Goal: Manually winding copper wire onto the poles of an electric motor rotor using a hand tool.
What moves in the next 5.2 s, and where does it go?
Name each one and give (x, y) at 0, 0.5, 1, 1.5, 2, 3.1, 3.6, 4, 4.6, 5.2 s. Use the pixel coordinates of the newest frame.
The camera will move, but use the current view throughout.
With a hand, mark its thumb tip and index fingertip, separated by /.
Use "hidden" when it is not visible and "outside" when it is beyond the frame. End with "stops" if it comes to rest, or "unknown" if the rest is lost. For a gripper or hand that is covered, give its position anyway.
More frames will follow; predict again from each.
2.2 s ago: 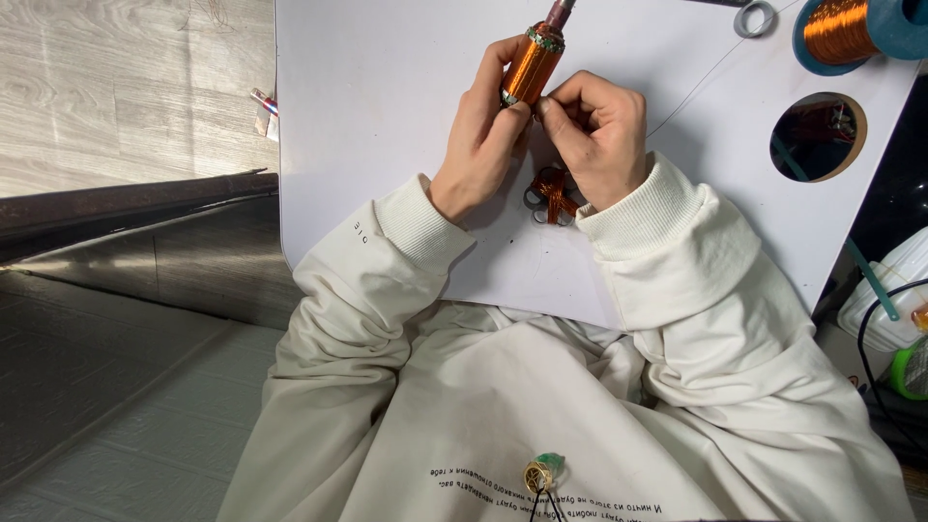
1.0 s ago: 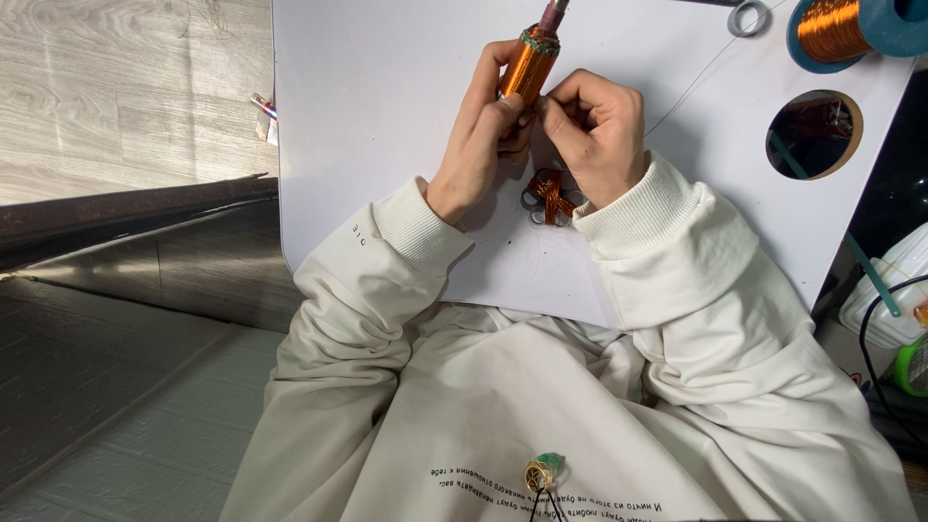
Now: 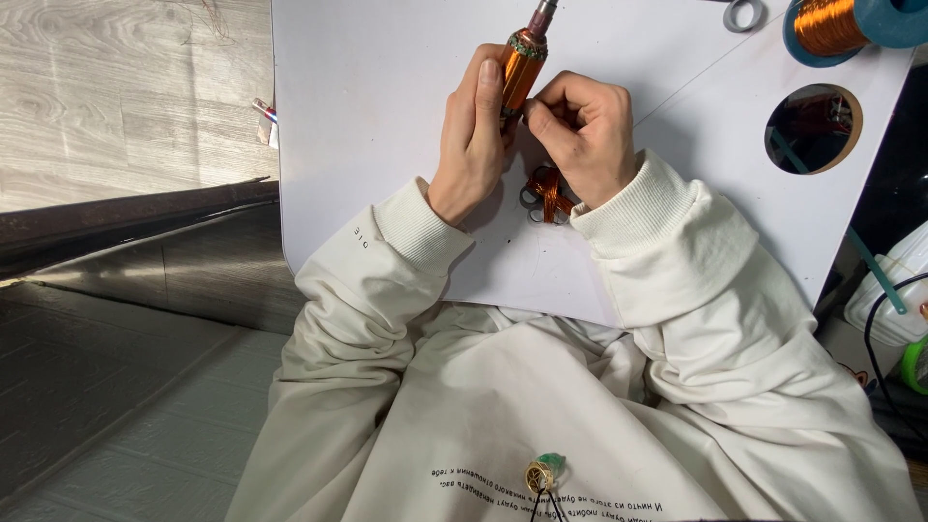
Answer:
copper-wound motor rotor with steel shaft: (519, 73) (522, 65) (523, 69) (527, 69) (527, 69) (460, 31) (438, 41) (372, 16) (131, 103) (470, 109)
teal spool of copper wire: (844, 20) (844, 20) (844, 20) (844, 20) (844, 20) (844, 20) (870, 0) outside outside outside
left hand: (490, 67)/(526, 84) (527, 76)/(535, 54) (503, 65)/(538, 61) (519, 64)/(548, 55) (511, 108)/(542, 41) (469, 49)/(475, 11) (447, 57)/(456, 31) (386, 31)/(393, 20) (151, 108)/(150, 82) (470, 135)/(475, 82)
right hand: (531, 105)/(542, 129) (533, 97)/(550, 125) (526, 102)/(539, 127) (531, 104)/(545, 128) (530, 108)/(540, 127) outside outside outside outside (523, 151)/(515, 122)

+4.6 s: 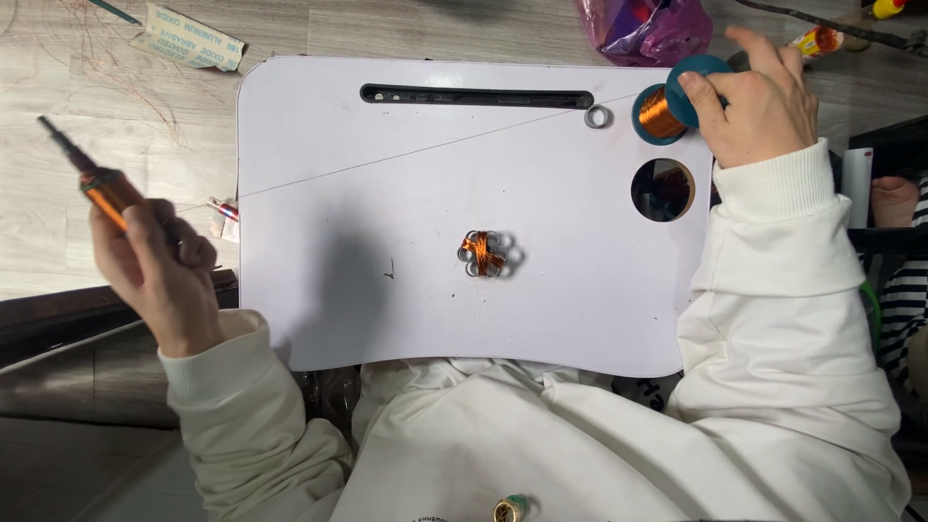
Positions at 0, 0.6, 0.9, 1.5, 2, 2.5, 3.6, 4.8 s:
copper-wound motor rotor with steel shaft: (116, 200) (407, 190) (431, 188) (438, 190) (459, 168) (467, 164) stops
left hand: (135, 203)/(134, 184) (409, 209)/(409, 171) (428, 202)/(443, 171) (428, 200)/(450, 180) (447, 204)/(467, 152) (457, 197)/(474, 148) (452, 163)/(472, 140) (445, 161)/(465, 137)
right hand: (687, 76)/(704, 94) (449, 217)/(441, 196) (452, 212)/(453, 218) (455, 209)/(459, 216) (467, 194)/(477, 201) (477, 190)/(485, 197) (477, 179)/(485, 189) (469, 184)/(477, 195)

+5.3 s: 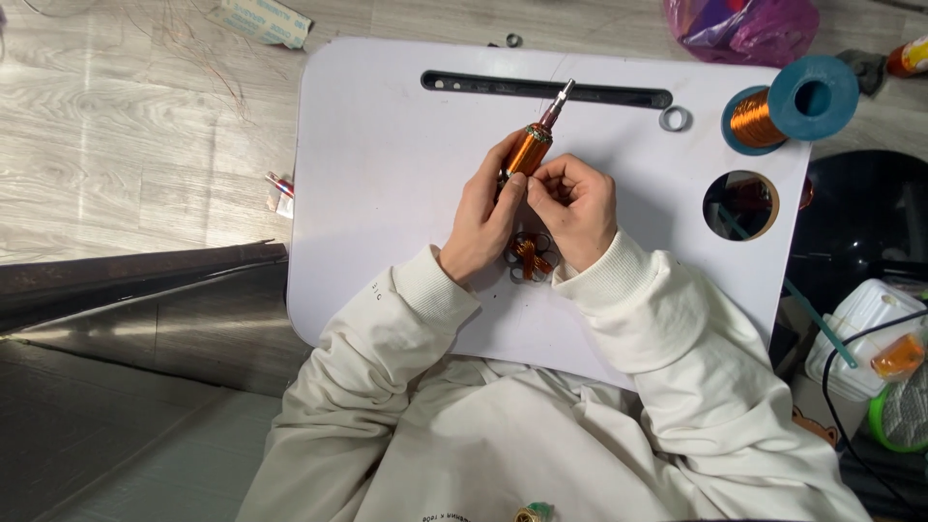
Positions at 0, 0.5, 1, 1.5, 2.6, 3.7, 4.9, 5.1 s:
left hand: (517, 175)/(524, 128) (514, 173)/(525, 130) (516, 174)/(521, 139) (514, 169)/(521, 143) (513, 188)/(522, 145) (511, 178)/(523, 147) (518, 154)/(526, 153) (516, 151)/(525, 155)

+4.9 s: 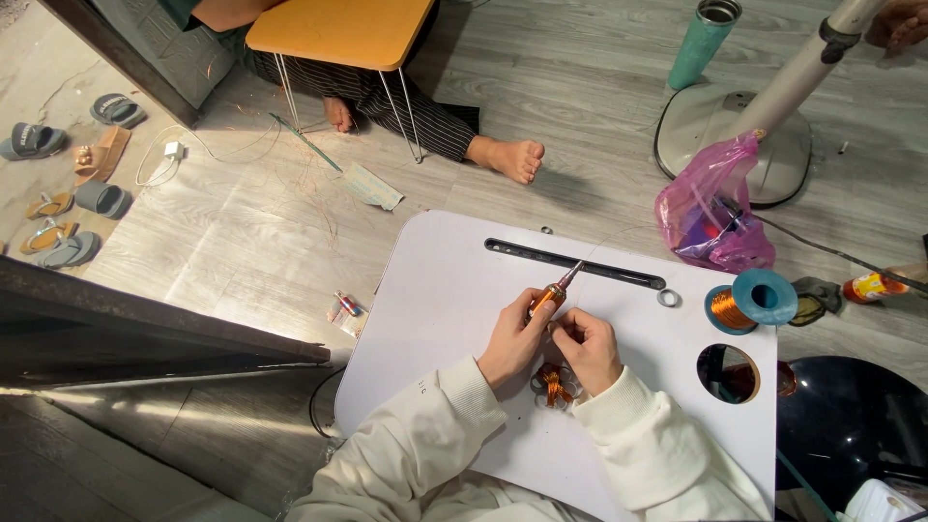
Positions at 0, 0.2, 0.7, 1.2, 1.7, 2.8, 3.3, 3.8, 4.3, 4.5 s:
small grey ring: (668, 297) (668, 297) (668, 297) (668, 297) (668, 297) (662, 304) (664, 309) (667, 314) stops
left hand: (552, 300)/(556, 302) (551, 298)/(556, 304) (549, 301)/(556, 308) (551, 302)/(553, 314) (544, 303)/(556, 307) (543, 300)/(555, 313) (529, 292)/(550, 307) stops
right hand: (553, 328)/(552, 336) (555, 328)/(554, 336) (554, 327)/(553, 335) (558, 332)/(555, 336) (564, 322)/(566, 315) (655, 310)/(663, 308) (597, 208)/(580, 214) (590, 223)/(572, 242) (571, 257)/(561, 243) (551, 320)/(552, 305)

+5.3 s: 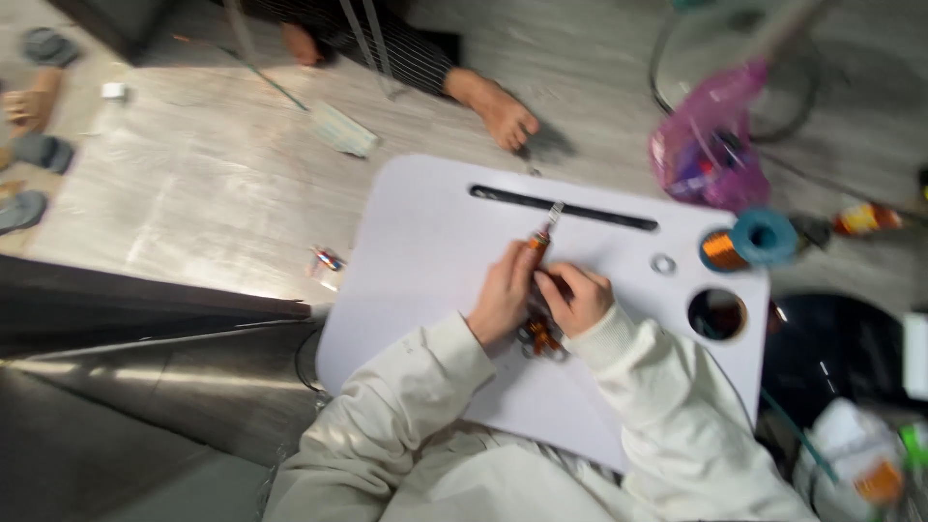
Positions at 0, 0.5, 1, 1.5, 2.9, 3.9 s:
left hand: (532, 248)/(539, 254) (525, 247)/(538, 256) (532, 244)/(542, 255) (526, 249)/(537, 263) (548, 260)/(546, 263) (542, 263)/(550, 259)
right hand: (536, 274)/(544, 275) (647, 280)/(644, 262) (755, 5)/outside (628, 135)/(629, 127) (556, 283)/(552, 282) (554, 276)/(553, 280)

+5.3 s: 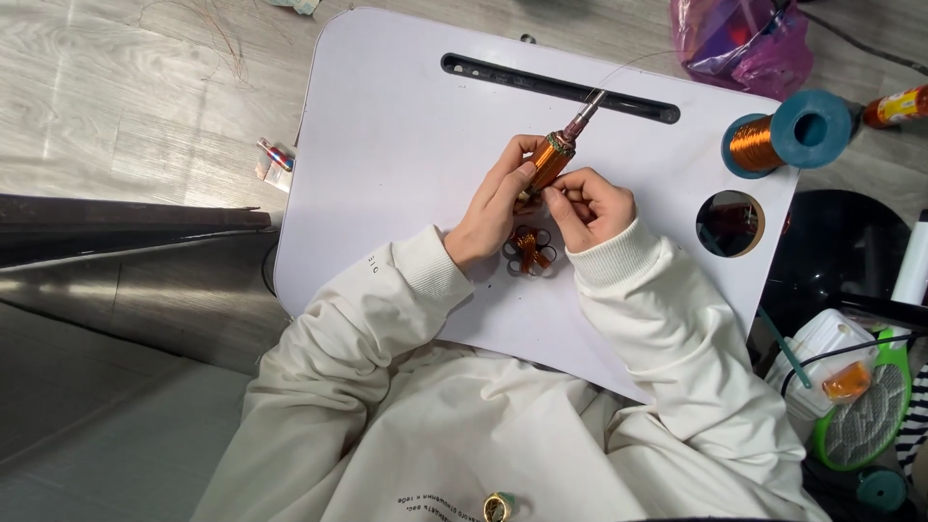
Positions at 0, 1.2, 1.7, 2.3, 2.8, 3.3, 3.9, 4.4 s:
left hand: (528, 166)/(555, 149) (535, 192)/(561, 137) (531, 195)/(558, 159) (545, 171)/(568, 163) (525, 164)/(555, 155) (528, 155)/(561, 138) (538, 159)/(564, 139) (528, 174)/(552, 136)

